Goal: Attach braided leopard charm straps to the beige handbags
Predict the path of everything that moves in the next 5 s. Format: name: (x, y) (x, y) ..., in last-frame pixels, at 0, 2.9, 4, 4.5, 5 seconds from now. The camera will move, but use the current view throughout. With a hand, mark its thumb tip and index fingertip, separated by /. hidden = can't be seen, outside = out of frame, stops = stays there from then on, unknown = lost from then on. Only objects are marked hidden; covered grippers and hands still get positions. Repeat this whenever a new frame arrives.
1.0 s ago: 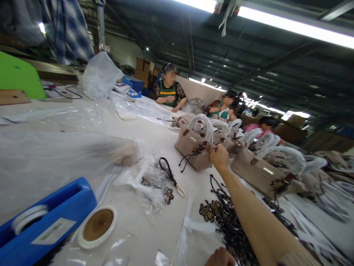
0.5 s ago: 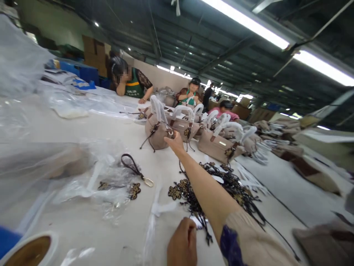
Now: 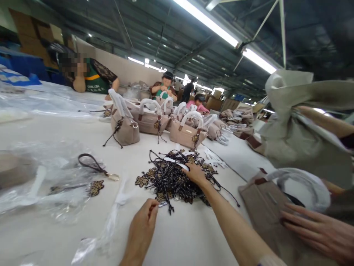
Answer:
pile of braided leopard charm straps: (174, 177) (173, 205) (181, 213) stops
short white paper strips: hidden (174, 173) (172, 174) (167, 171) hidden
left hand: (156, 206)/(158, 209) (152, 204)/(153, 203) (153, 208)/(156, 198) stops
right hand: (183, 170)/(186, 166) (202, 172)/(203, 172) (173, 167)/(178, 170) (170, 178)/(170, 171) (166, 154)/(169, 156)

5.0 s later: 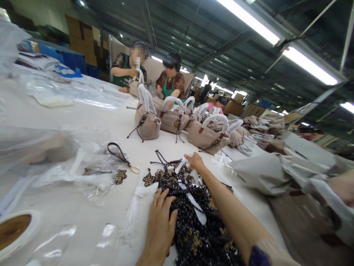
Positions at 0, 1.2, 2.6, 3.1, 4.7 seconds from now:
pile of braided leopard charm straps: (196, 218) (196, 218) (196, 218) (196, 218) (197, 210)
long white paper strip: (194, 205) (194, 205) (194, 205) (194, 164) hidden
white paper strip: (180, 166) (187, 199) (209, 169) hidden hidden
left hand: (171, 208)/(176, 199) (170, 210)/(177, 202) (171, 208)/(175, 201) (172, 208)/(176, 200) (181, 219)/(173, 197)
right hand: (185, 153)/(187, 156) (182, 190)/(184, 184) (204, 160)/(205, 166) (195, 156)/(195, 161) (223, 257)/(223, 220)

